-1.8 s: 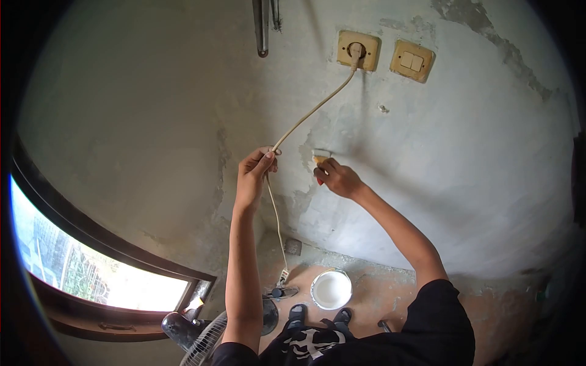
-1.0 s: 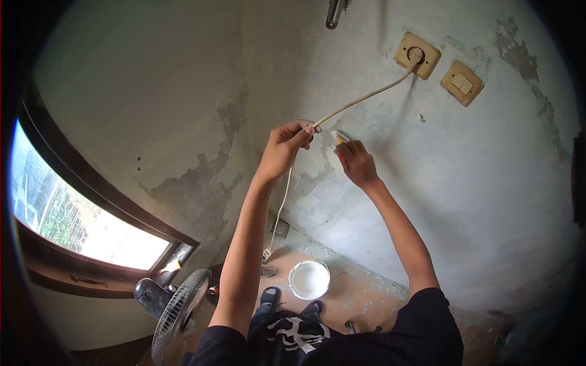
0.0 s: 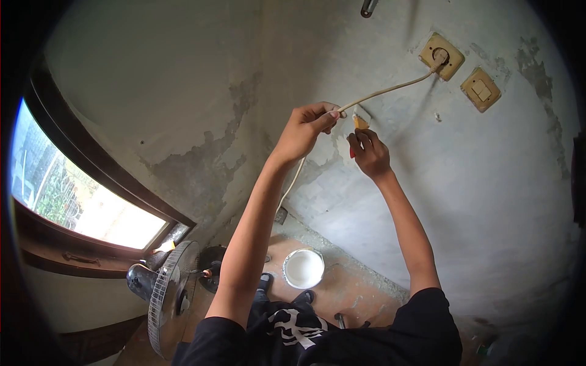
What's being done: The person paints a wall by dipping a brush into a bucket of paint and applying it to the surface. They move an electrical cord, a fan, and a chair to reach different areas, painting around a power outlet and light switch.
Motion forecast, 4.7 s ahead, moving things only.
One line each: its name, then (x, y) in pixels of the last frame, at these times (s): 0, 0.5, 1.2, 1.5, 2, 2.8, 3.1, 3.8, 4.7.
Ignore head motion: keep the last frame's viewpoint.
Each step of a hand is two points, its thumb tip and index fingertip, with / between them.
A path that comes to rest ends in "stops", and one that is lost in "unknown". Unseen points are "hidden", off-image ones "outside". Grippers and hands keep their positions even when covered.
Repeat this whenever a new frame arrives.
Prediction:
paintbrush with yellow and orange handle: (361, 123) (346, 125) (336, 141) (330, 160) (352, 278) (375, 325) (367, 313) (343, 291) (364, 292)
white electrical cord: (337, 112) (338, 114) (340, 115) (342, 119) (357, 152) (368, 140) stops
left hand: (337, 112)/(343, 119) (340, 115)/(345, 121) (339, 117)/(343, 123) (341, 121)/(344, 128) (359, 159)/(359, 155) (318, 253)/(315, 246) (273, 340)/(269, 337) (261, 334)/(259, 332) (311, 308)/(304, 310)
right hand: (355, 140)/(354, 136) (342, 142)/(341, 140) (335, 143)/(334, 140) (323, 179)/(322, 177) (350, 279)/(352, 277) (379, 323)/(380, 323) (372, 311)/(372, 311) (350, 295)/(349, 293) (362, 300)/(361, 301)

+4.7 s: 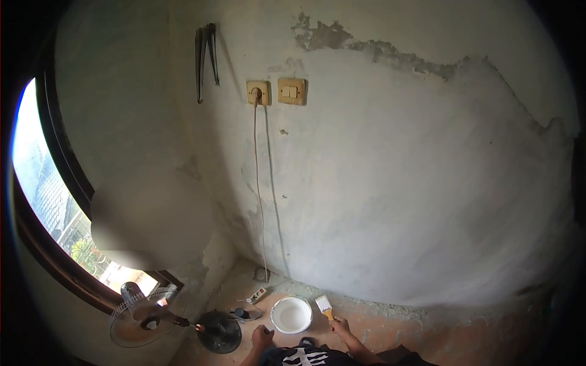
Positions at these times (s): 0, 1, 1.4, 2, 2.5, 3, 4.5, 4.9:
paintbrush with yellow and orange handle: (328, 312) (302, 171) (282, 66) (257, 58) (277, 54) (260, 46) (272, 52) (293, 64)

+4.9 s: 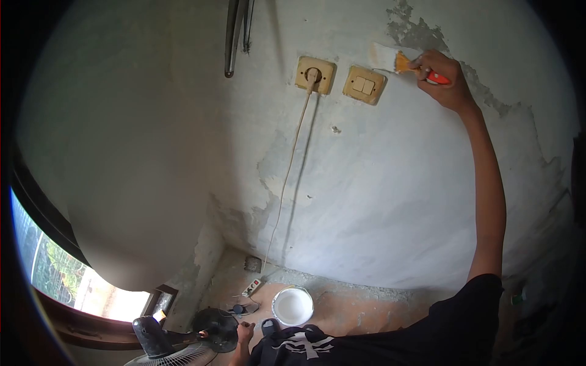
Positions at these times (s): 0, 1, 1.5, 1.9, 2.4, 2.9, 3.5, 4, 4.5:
paintbrush with yellow and orange handle: (403, 63) (414, 73) (418, 65) (360, 42) (352, 43) (412, 69) (401, 214) (329, 296) (298, 309)
left hand: (253, 325)/(249, 327) (251, 329)/(249, 332) (249, 327)/(248, 330) (252, 328)/(250, 331) (252, 331)/(250, 334) (252, 329)/(251, 332) (260, 331)/(255, 332) (292, 352)/(290, 354) (286, 331)/(283, 330)
right hand: (422, 76)/(429, 77) (433, 82)/(442, 83) (437, 74)/(446, 75) (388, 52)/(397, 51) (380, 52)/(388, 51) (435, 78)/(439, 83) (426, 210)/(418, 213) (341, 291)/(338, 293) (297, 310)/(298, 308)

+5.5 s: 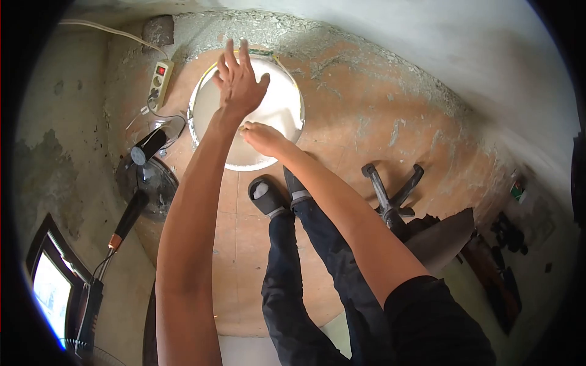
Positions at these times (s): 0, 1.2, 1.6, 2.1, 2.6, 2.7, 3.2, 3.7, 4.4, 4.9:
paintbrush with yellow and orange handle: (244, 129) (297, 180) (337, 296) outside outside outside outside (483, 324) (503, 161) (496, 116)
white paint bucket: (247, 113) (255, 171) (288, 305) outside outside outside outside (519, 293) (482, 169) (439, 132)
left hand: (268, 75)/(247, 41) (269, 226)/(252, 223) (307, 364)/(284, 359) outside outside outside outside (515, 325)/(513, 332) (515, 191)/(516, 195) (480, 170)/(481, 167)
right hand: (250, 139)/(247, 136) (299, 199)/(299, 188) (340, 307)/(338, 298) outside outside outside outside (474, 337)/(464, 336) (498, 174)/(492, 172) (492, 125)/(486, 120)

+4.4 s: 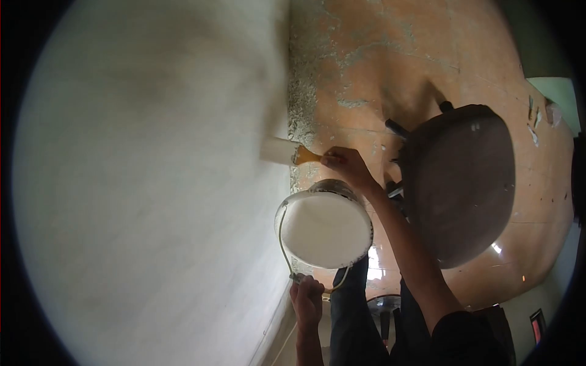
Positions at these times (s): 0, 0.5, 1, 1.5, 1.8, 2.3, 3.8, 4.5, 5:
paintbrush with yellow and orange handle: (302, 155) (267, 119) (277, 126) (289, 128) (291, 123) (265, 123) (345, 168) (437, 355) outside
white paint bucket: (324, 226) (322, 204) (323, 199) (328, 198) (331, 197) (328, 192) (334, 211) outside hidden
left hand: (306, 277)/(307, 284) (321, 252)/(318, 257) (322, 246)/(319, 251) (327, 243)/(324, 247) (329, 238)/(326, 243) (328, 233)/(324, 241) (330, 250)/(327, 259) outside unknown
right hand: (322, 160)/(327, 165) (281, 121)/(282, 126) (287, 127)/(290, 133) (299, 129)/(303, 134) (302, 126)/(304, 131) (279, 125)/(280, 127) (358, 181)/(362, 193) (460, 357)/(469, 343) outside/(485, 361)

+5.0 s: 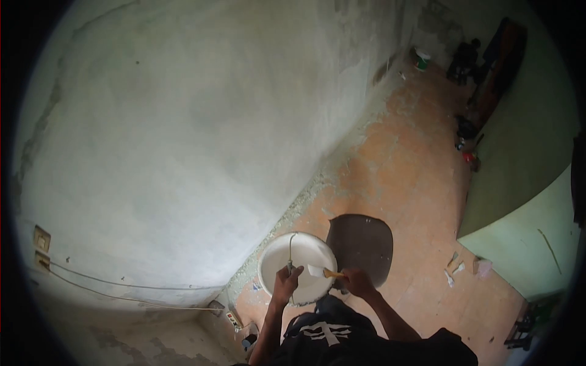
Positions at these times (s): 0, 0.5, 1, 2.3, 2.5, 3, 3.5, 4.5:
paintbrush with yellow and orange handle: (327, 273) (351, 306) (408, 291) (451, 189) (445, 169) (427, 125) (393, 92) outside
white paint bucket: (297, 268) (321, 314) (403, 297) (446, 176) (438, 154) (420, 120) (393, 105) (363, 119)
left hand: (301, 268)/(296, 278) (327, 301)/(322, 310) (404, 286)/(402, 293) (447, 164)/(446, 171) (439, 145)/(438, 151) (413, 109)/(414, 114) (383, 97)/(385, 101) (350, 113)/(353, 117)
right hand: (340, 278)/(345, 278) (365, 311)/(370, 307) (417, 295)/(421, 290) (461, 192)/(462, 194) (455, 174)/(455, 178) (436, 127)/(438, 131) (405, 96)/(406, 100) (349, 5)/(348, 9)

